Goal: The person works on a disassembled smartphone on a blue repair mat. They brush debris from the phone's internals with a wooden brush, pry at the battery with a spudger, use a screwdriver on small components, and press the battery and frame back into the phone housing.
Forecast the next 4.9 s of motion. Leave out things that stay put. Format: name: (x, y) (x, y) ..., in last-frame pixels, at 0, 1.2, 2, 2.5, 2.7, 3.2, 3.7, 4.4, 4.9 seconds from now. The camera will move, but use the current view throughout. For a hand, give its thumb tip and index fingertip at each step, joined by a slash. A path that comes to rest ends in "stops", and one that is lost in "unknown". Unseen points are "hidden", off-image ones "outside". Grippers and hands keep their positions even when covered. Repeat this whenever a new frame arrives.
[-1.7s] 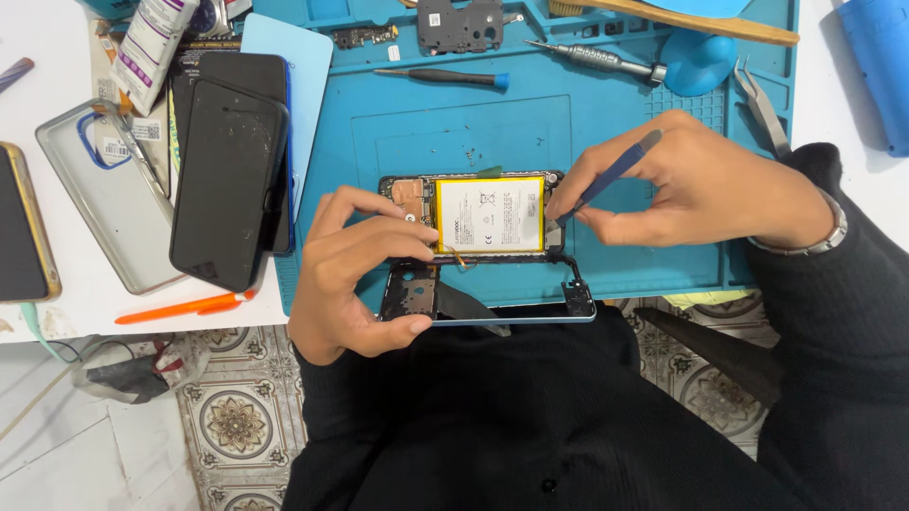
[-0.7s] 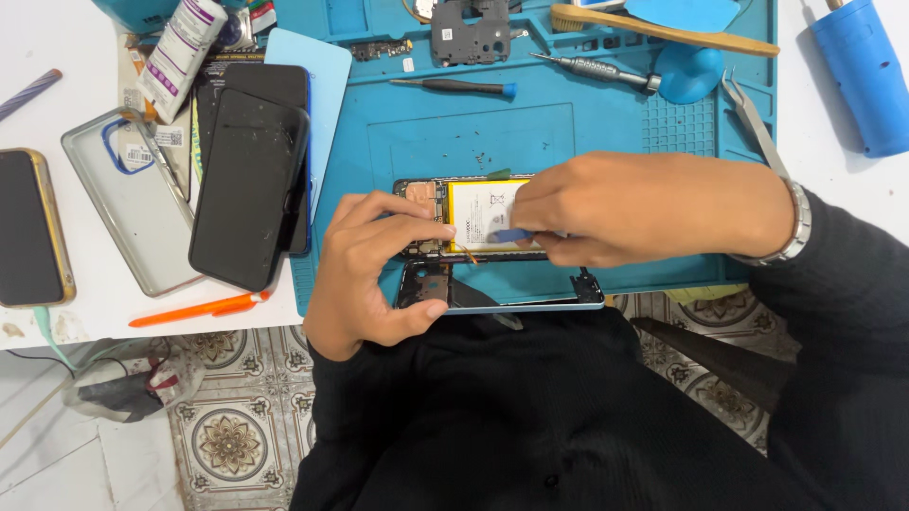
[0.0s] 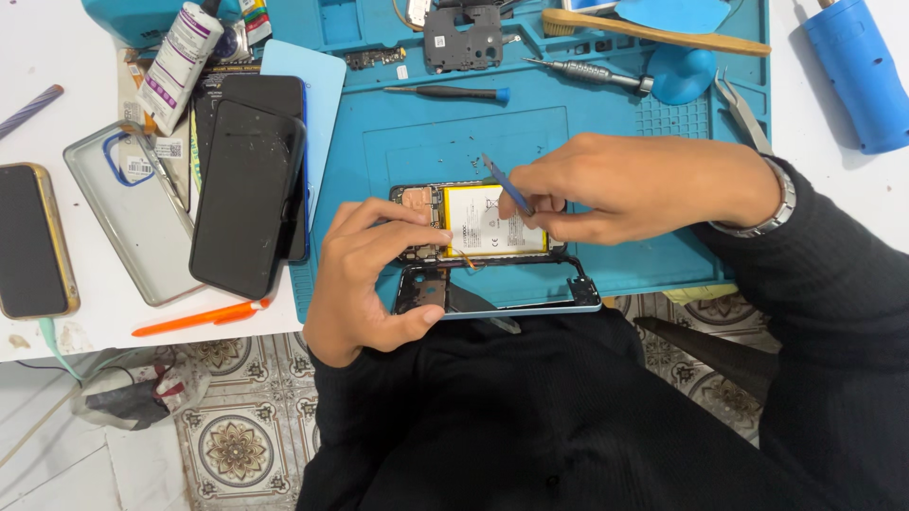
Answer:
blue spudger: (508, 187) (558, 237) (485, 197) (560, 63) (556, 86) (546, 142) (526, 217) (553, 105) (556, 110)
phone back frame: (497, 290) (495, 295) (496, 289) (498, 294) (500, 298) (499, 282) (502, 267) (495, 233) (494, 234)
small black speaker module: hidden hidden (561, 235) (573, 234) (573, 234) (573, 234) (568, 234) (566, 152) (518, 207)
left hand: (447, 314)/(440, 235) (444, 320)/(438, 239) (443, 317)/(438, 233) (449, 322)/(439, 243) (448, 324)/(436, 248) (419, 300)/(425, 245) (428, 253)/(423, 251) (447, 223)/(431, 187) (522, 219)/(507, 188)
right hand: (544, 228)/(529, 216) (574, 237)/(548, 252) (527, 226)/(519, 225) (594, 114)/(626, 92) (627, 73)/(671, 31) (585, 222)/(599, 156) (579, 246)/(557, 197) (576, 163)/(613, 130) (541, 202)/(590, 161)

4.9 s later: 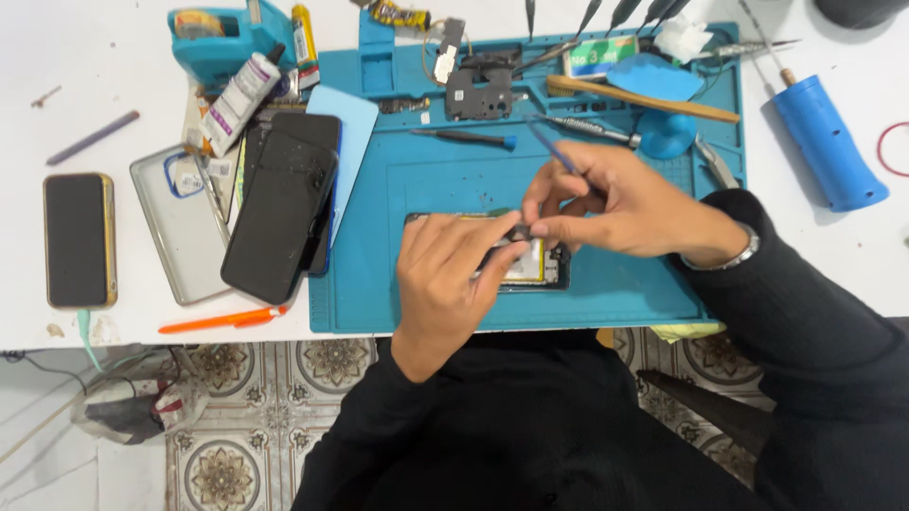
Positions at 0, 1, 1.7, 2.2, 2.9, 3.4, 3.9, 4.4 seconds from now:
blue spudger: (558, 153) (573, 61) outside (607, 69) (620, 70) (621, 77) (625, 81) (593, 123)
wooden toothbrush: (642, 99) (587, 62) (493, 92) (574, 135) (586, 141) (589, 141) (592, 146) (580, 185)
small black speaker module: (520, 231) (800, 430) (775, 412) (535, 235) (550, 175) (552, 178) (553, 182) (537, 212)
left hand: (524, 244)/(512, 214) (785, 431)/(782, 408) (752, 422)/(744, 394) (542, 238)/(526, 227) (522, 346)/(495, 333) outside/(479, 508) (537, 460)/(485, 412) (552, 232)/(535, 184)
right hand: (541, 231)/(587, 198) (585, 79)/(607, 79) (510, 91)/(568, 55) (568, 144)/(618, 137) (568, 167)/(617, 151) (571, 170)/(618, 153) (574, 176)/(621, 157) (555, 210)/(602, 185)

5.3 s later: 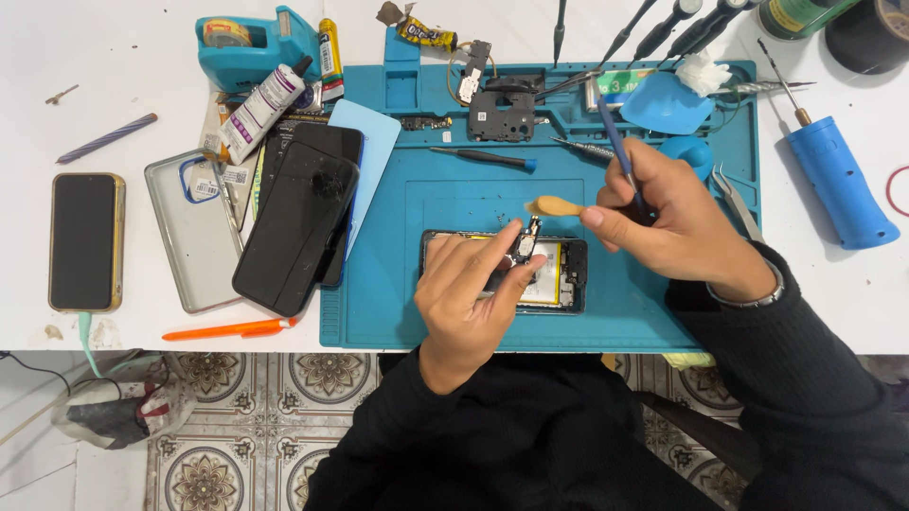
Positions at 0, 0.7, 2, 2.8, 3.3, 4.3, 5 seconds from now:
blue spudger: (618, 148) (569, 205) (564, 190) (552, 198) (552, 192) (553, 173) (552, 191)
wooden toothbrush: (596, 214) (570, 262) (555, 250) (559, 257) (558, 261) (558, 235) (556, 249)
small black speaker module: (525, 243) (510, 260) (480, 248) (519, 268) (485, 258) (482, 241) (500, 247)
left hand: (543, 258)/(518, 221) (516, 260)/(519, 229) (511, 257)/(506, 240) (520, 267)/(517, 246) (517, 261)/(508, 228) (506, 253)/(497, 227) (511, 257)/(506, 229)
right hand: (587, 219)/(627, 205) (565, 272)/(620, 242) (543, 261)/(601, 241) (541, 266)/(593, 247) (542, 268)/(594, 239) (535, 249)/(594, 228) (537, 263)/(599, 237)

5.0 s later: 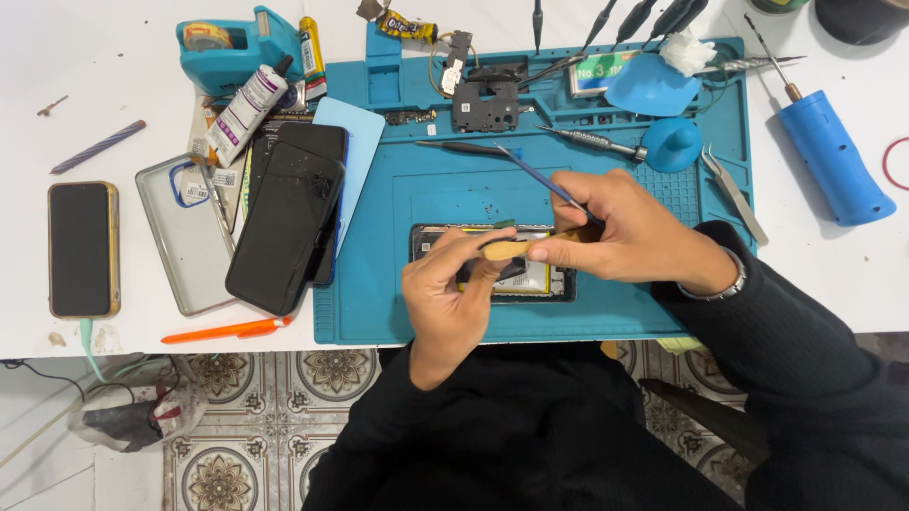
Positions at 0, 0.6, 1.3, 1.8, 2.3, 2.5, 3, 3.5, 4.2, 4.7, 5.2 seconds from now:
blue spudger: (547, 183) (551, 172) (559, 165) (553, 165) (567, 153) (560, 165) (568, 160) (555, 172) (549, 183) (552, 189) (559, 184)
wooden toothbrush: (554, 241) (551, 227) (552, 223) (554, 222) (561, 208) (559, 220) (569, 215) (555, 213) (553, 228) (558, 236) (559, 228)
small black speaker module: (497, 241) (486, 226) (473, 230) (475, 222) (461, 223) (454, 221) (469, 210) (480, 214) (483, 229) (499, 255) (496, 252)
left hand: (508, 251)/(502, 223) (477, 235)/(486, 208) (484, 233)/(487, 208) (470, 231)/(485, 208) (446, 227)/(471, 213) (438, 228)/(456, 204) (463, 237)/(462, 199) (483, 240)/(473, 200) (490, 246)/(483, 221) (506, 276)/(481, 224) (504, 273)/(483, 212)
right hand: (535, 256)/(596, 227) (528, 246)/(585, 221) (533, 242)/(589, 219) (534, 238)/(590, 216) (535, 220)/(595, 203) (535, 234)/(595, 215) (543, 226)/(601, 215) (536, 224)/(592, 222) (536, 234)/(589, 231) (544, 249)/(596, 240) (549, 248)/(601, 242)

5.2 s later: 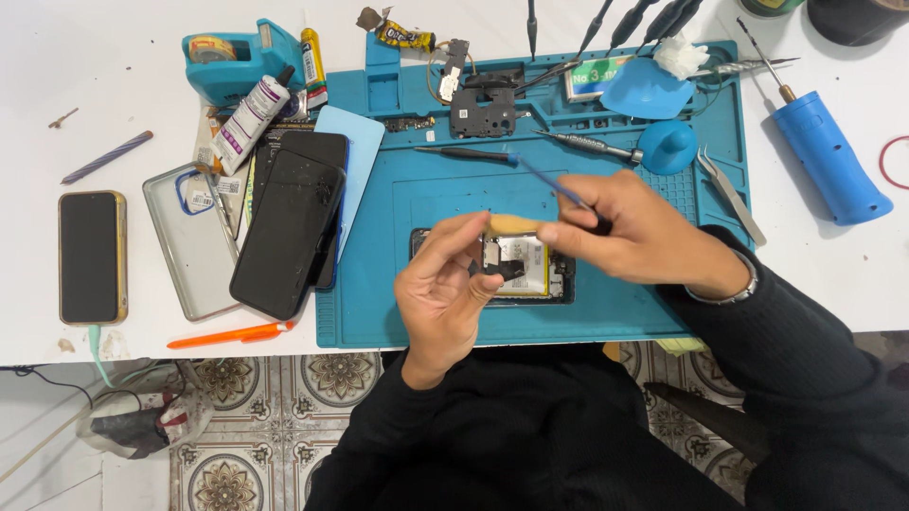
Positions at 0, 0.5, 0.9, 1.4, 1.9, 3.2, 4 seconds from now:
blue spudger: (558, 187) (552, 211) (564, 143) (567, 135) (551, 203) (652, 139) (649, 139)
wooden toothbrush: (557, 230) (555, 253) (577, 166) (580, 166) (586, 178) (586, 178) (593, 171)
small black speaker module: (496, 255) (495, 257) (526, 259) (552, 253) (551, 255) (600, 300) (601, 300)
left hand: (505, 276)/(483, 216) (508, 275)/(487, 216) (536, 282)/(520, 258) (558, 279)/(551, 261) (554, 275)/(549, 261) (590, 320)/(594, 276) (591, 321)/(595, 278)
right hand: (548, 251)/(600, 245) (544, 263)/(601, 248) (569, 176)/(607, 173) (587, 163)/(605, 153) (554, 245)/(553, 235) (685, 144)/(679, 163) (657, 178)/(666, 150)

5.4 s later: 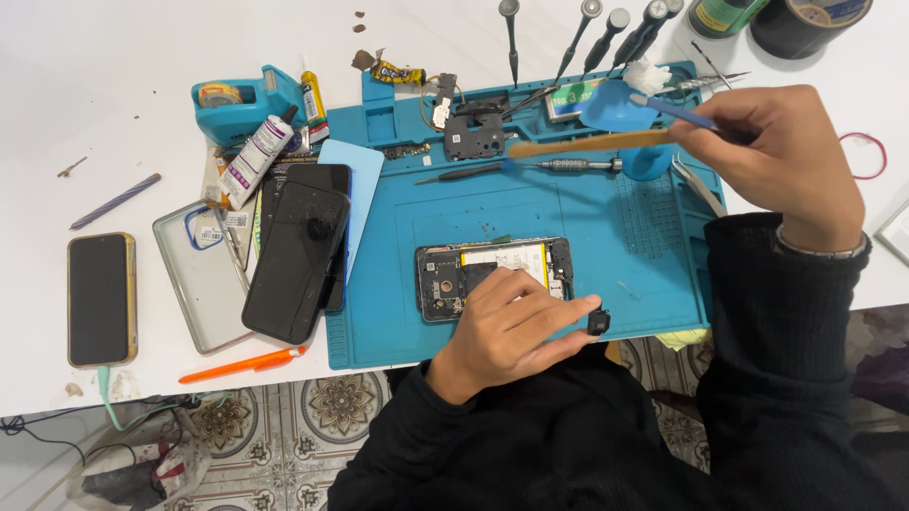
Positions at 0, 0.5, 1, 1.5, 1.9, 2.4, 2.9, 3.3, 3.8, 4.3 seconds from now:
blue spudger: (682, 114) (840, 22) (883, 12) (736, 126) (703, 117) (661, 105) (581, 237) (552, 221) (548, 227) (548, 249)
wooden toothbrush: (604, 142) (698, 23) (713, 38) (678, 229) (741, 300) (591, 146) (575, 156) stops
small black speaker module: (598, 322) (602, 321) (600, 319) (599, 371) (566, 350) (563, 290) (557, 281) (562, 254) (546, 257) (557, 275)
left hand: (589, 339)/(591, 301) (594, 341)/(595, 300) (592, 340)/(594, 299) (598, 379)/(593, 348) (573, 357)/(550, 330) (571, 308)/(549, 274) (562, 304)/(552, 261) (538, 347)/(506, 252) (511, 312)/(487, 256) (488, 318)/(440, 236)
right hand: (679, 135)/(686, 139) (801, 41)/(796, 41) (835, 31)/(822, 38) (718, 145)/(714, 151) (766, 190)/(748, 194) (655, 124)/(656, 114) (580, 272)/(571, 243) (560, 270)/(562, 247) (552, 264)/(550, 242) (557, 278)/(550, 263)

